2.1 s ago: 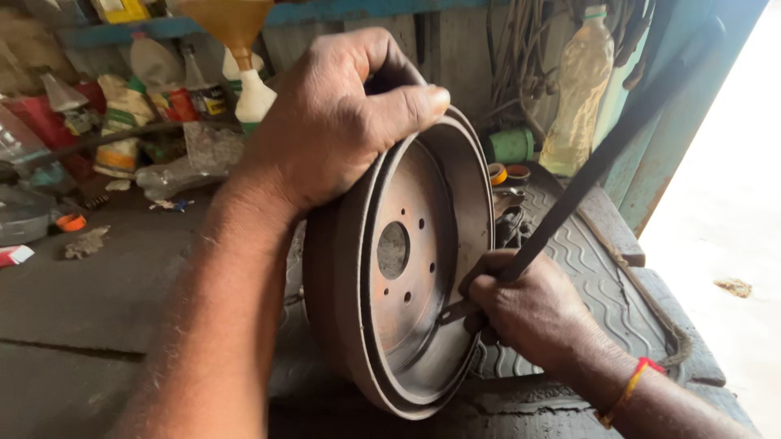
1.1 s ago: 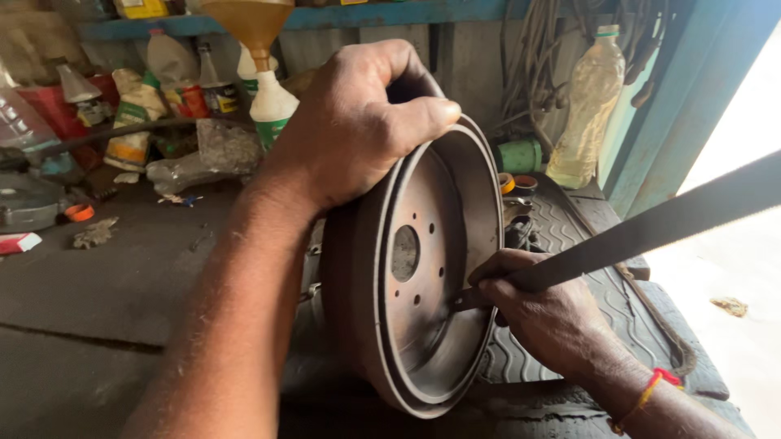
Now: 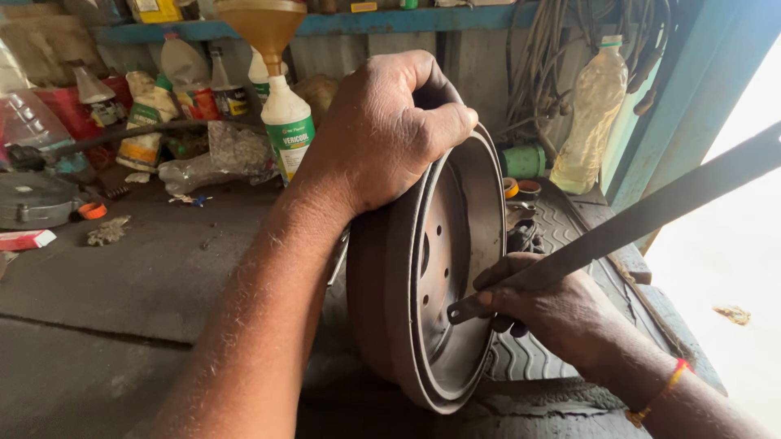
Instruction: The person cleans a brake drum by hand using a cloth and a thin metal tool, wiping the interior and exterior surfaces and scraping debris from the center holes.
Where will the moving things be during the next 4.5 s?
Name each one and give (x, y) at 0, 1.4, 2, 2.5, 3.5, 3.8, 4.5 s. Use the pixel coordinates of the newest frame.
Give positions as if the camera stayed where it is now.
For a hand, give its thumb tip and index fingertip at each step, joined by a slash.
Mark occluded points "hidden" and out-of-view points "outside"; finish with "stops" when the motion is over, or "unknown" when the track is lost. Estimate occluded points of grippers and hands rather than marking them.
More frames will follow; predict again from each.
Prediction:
long thin metal blade: (628, 226) (598, 366) (648, 174) (593, 169) (526, 201) (527, 204) (539, 197)
left hand: (467, 115)/(446, 118) (463, 112)/(444, 116) (466, 111)/(448, 115) (464, 112)/(444, 113) (467, 121)/(449, 123) (467, 120)/(446, 119) (454, 144)/(441, 137)
right hand: (477, 291)/(475, 288) (628, 403)/(609, 372) (493, 235)/(486, 249) (487, 256)/(485, 273) (480, 283)/(483, 296) (473, 289)/(480, 306) (472, 280)/(472, 300)

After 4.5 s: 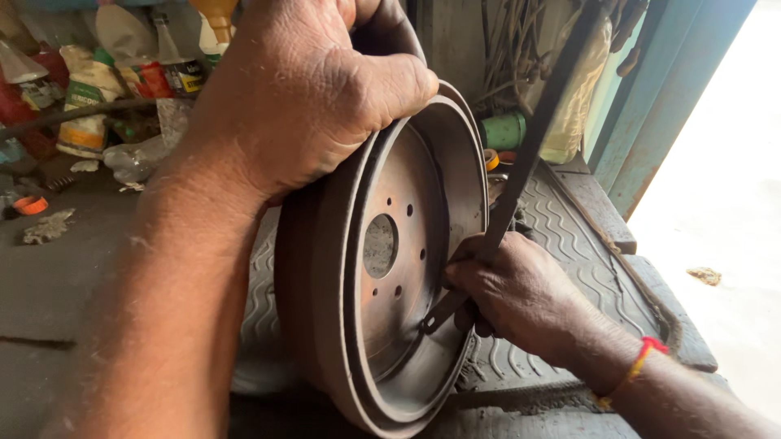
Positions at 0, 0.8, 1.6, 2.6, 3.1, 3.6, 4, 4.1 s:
rusty metal brake drum: (384, 256) (382, 249) (389, 249) (374, 243) (374, 202) (408, 220) (410, 202) (416, 200)
long thin metal blade: (522, 165) (524, 161) (550, 156) (573, 365) (523, 370) (674, 219) (652, 175) (655, 151)
left hand: (411, 92)/(397, 86) (423, 84)/(407, 79) (435, 73)/(412, 76) (380, 35)/(363, 60) outside/(358, 15) (525, 84)/(472, 44) (469, 90)/(454, 31) (477, 96)/(467, 32)
right hand: (448, 265)/(450, 287) (447, 270)/(445, 286) (462, 255)/(463, 275) (448, 301)/(417, 281) (385, 315)/(400, 263) (531, 174)/(494, 165) (488, 216)/(478, 214) (491, 210)/(481, 209)

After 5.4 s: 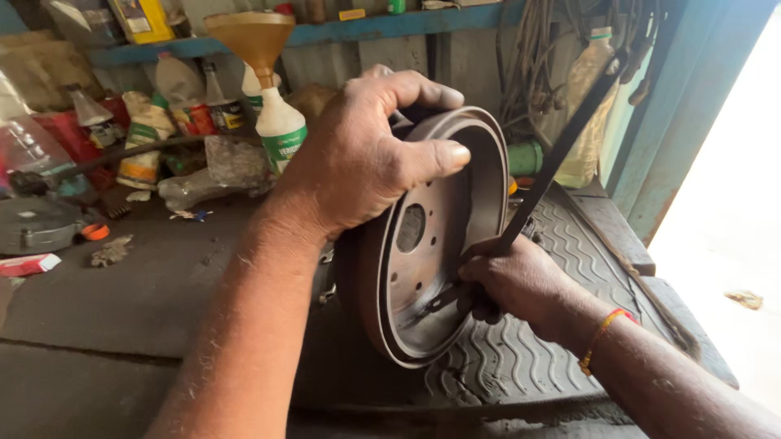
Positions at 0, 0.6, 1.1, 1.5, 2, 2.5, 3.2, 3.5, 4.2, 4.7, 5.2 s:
rusty metal brake drum: (422, 238) (416, 249) (405, 250) (397, 257) stops
long thin metal blade: (543, 180) (526, 177) (519, 211) (588, 221) (579, 235) (578, 285) (568, 253) (570, 249) (507, 259) (559, 237) (554, 230)
left hand: (461, 157)/(453, 106) (450, 132)/(429, 131) (434, 130)/(426, 111) (421, 127)/(414, 137) (426, 126)/(416, 135) (431, 134)/(421, 125) (428, 127)/(421, 130) stops
right hand: (466, 265)/(462, 279) (455, 276)/(449, 290) (444, 281)/(442, 299) (461, 279)/(452, 285) (441, 306)/(442, 297) (442, 315)/(436, 305) (428, 321)/(425, 324) (427, 322)/(425, 322) (432, 318)/(429, 320) (423, 315)/(423, 317) (420, 325)/(427, 328)

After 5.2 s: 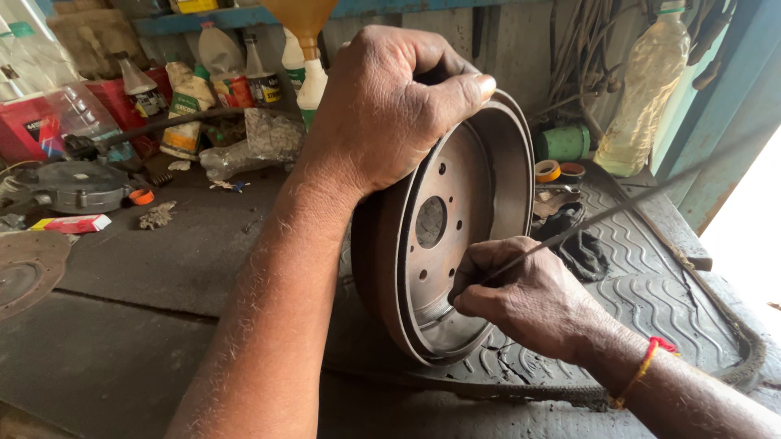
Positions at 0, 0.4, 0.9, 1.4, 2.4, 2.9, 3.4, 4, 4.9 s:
long thin metal blade: (616, 209) (584, 221) (586, 213) (626, 211) (553, 245) (520, 260) (624, 176) (599, 238) (622, 235)
right hand: (459, 300)/(465, 304) (460, 297)/(470, 299) (464, 296)/(467, 300) (470, 292)/(467, 282) (464, 293)/(464, 290) (462, 302)/(465, 298) (463, 302)/(473, 299) (464, 308)/(476, 302) (452, 311)/(451, 315)

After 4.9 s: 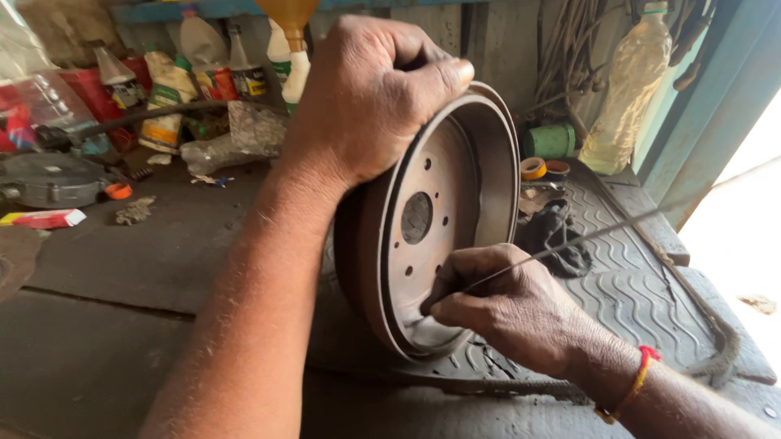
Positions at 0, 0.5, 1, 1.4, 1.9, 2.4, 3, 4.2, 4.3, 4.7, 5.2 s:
rusty metal brake drum: (427, 221) (427, 223) (421, 222) (430, 212) (433, 205) stops
long thin metal blade: (604, 229) (571, 230) (658, 273) (654, 206) (700, 212) (664, 202) (631, 259) (580, 187) (443, 262) (494, 241) (531, 242)
left hand: (463, 66)/(449, 86) (467, 63)/(452, 79) (458, 69)/(449, 84) (483, 103)/(468, 90) (446, 105)/(465, 55) (430, 95)/(471, 50) (438, 107)/(458, 67) (445, 117)/(458, 67) (442, 118)/(457, 68) (445, 120)/(456, 77) (441, 118)/(456, 78)
right hand: (437, 306)/(437, 310) (446, 292)/(452, 293) (484, 272)/(482, 259) (478, 277)/(470, 267) (486, 276)/(476, 263) (473, 276)/(464, 263) (477, 259)/(480, 239) (425, 274)/(426, 275) (423, 282)/(424, 278) (459, 258)/(470, 254) (440, 277)/(448, 275)

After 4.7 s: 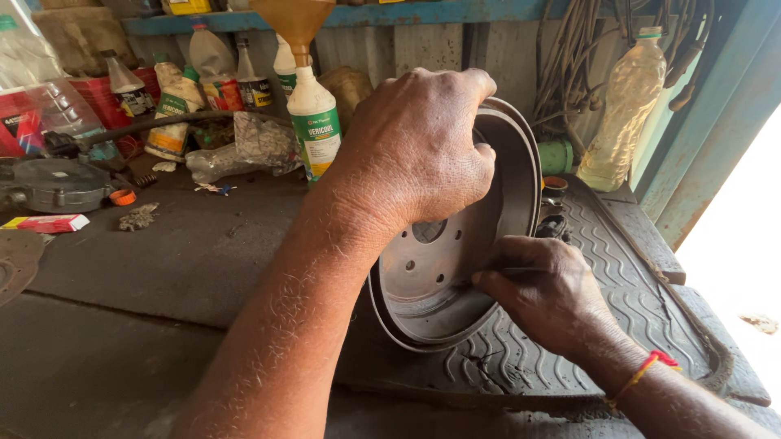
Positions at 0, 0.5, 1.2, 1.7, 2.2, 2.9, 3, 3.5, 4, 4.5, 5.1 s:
long thin metal blade: (525, 271) (563, 272) (744, 143) (659, 184) (592, 216) stops
dark cloth rag: (553, 232) (553, 232) (553, 232) (553, 232) (555, 248) (501, 310) (506, 318) (523, 269) (521, 320) (556, 321) (592, 322)
left hand: (466, 143)/(477, 100) (462, 141)/(477, 101) (480, 138)/(477, 94) (488, 143)/(474, 93) (484, 141)/(473, 100) (486, 139)/(477, 97) (483, 138)/(478, 92) (494, 138)/(492, 91) (531, 122)/(503, 73) (537, 143)/(501, 89) (470, 120)/(461, 86)
right hand: (472, 277)/(482, 273) (453, 296)/(460, 294) (619, 224)/(615, 234) (569, 250)/(584, 246) (537, 256)/(547, 231) (409, 294)/(392, 285) (391, 341)/(371, 307) (474, 317)/(444, 295) (410, 335)/(441, 315) (459, 239)/(439, 202) (466, 337)/(429, 327)

